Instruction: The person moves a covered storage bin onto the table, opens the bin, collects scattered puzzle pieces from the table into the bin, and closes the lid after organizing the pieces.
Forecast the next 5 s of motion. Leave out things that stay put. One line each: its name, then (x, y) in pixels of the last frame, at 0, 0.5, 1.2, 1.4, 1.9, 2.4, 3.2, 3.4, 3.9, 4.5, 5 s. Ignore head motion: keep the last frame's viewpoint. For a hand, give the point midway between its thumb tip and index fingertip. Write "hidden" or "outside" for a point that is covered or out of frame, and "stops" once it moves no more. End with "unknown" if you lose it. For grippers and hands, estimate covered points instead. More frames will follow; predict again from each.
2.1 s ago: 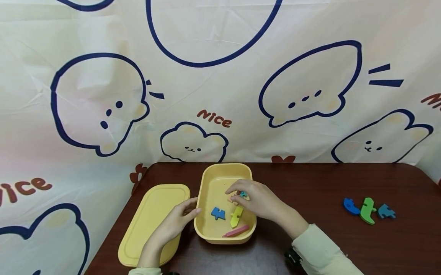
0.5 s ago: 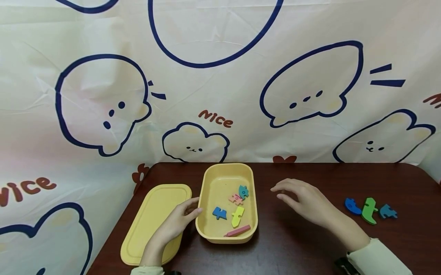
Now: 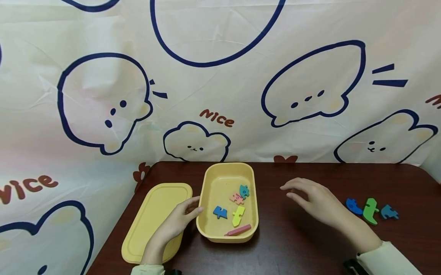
right hand: (279, 192) (290, 192) (304, 194) (309, 194) (320, 194) (329, 196) (341, 202) (342, 204) (342, 207) (340, 207) (337, 204)

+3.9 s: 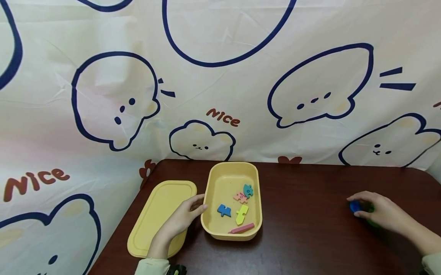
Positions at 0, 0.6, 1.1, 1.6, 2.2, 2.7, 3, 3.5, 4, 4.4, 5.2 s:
dark blue curved puzzle piece: (355, 207) (355, 207) (351, 205) (344, 205) (334, 204) (326, 202) (322, 202) (314, 201) (305, 199) (297, 197) (281, 193)
right hand: (346, 209) (344, 209) (340, 206) (334, 205) (324, 204) (317, 203) (312, 203) (304, 203) (295, 200) (288, 198) (272, 195)

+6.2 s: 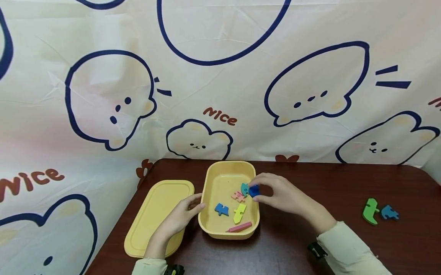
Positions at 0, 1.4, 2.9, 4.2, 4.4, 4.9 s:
dark blue curved puzzle piece: (254, 191) (235, 195) (229, 198) (231, 204) stops
right hand: (246, 194) (226, 198) (220, 201) (221, 199) (221, 198) (224, 197)

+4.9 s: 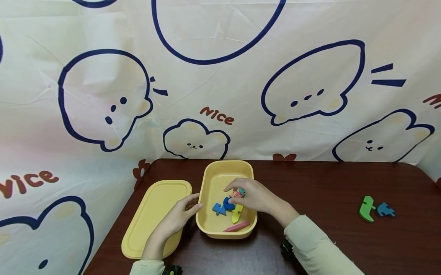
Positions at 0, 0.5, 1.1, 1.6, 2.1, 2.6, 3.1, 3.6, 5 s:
right hand: (222, 197) (227, 196) (233, 196) (243, 195) (251, 195) (263, 195) (277, 194) (293, 193) (332, 197)

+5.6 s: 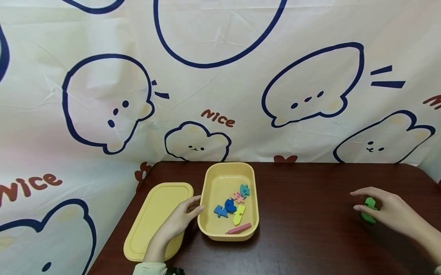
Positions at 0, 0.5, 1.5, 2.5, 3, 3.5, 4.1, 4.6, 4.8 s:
green puzzle piece: (369, 209) (369, 209) (368, 209) (369, 209) (369, 208) (365, 206) (359, 206) (349, 206) (346, 205)
right hand: (347, 201) (353, 204) (357, 206) (358, 208) (358, 207) (354, 204) (347, 204) (338, 205) (335, 204)

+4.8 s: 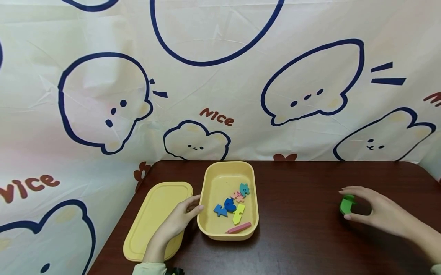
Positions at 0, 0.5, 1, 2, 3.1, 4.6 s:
green puzzle piece: (347, 205) (341, 206) (336, 204) (309, 201) (276, 190) (240, 184)
right hand: (335, 203) (331, 204) (324, 203) (299, 199) (268, 192) (231, 185)

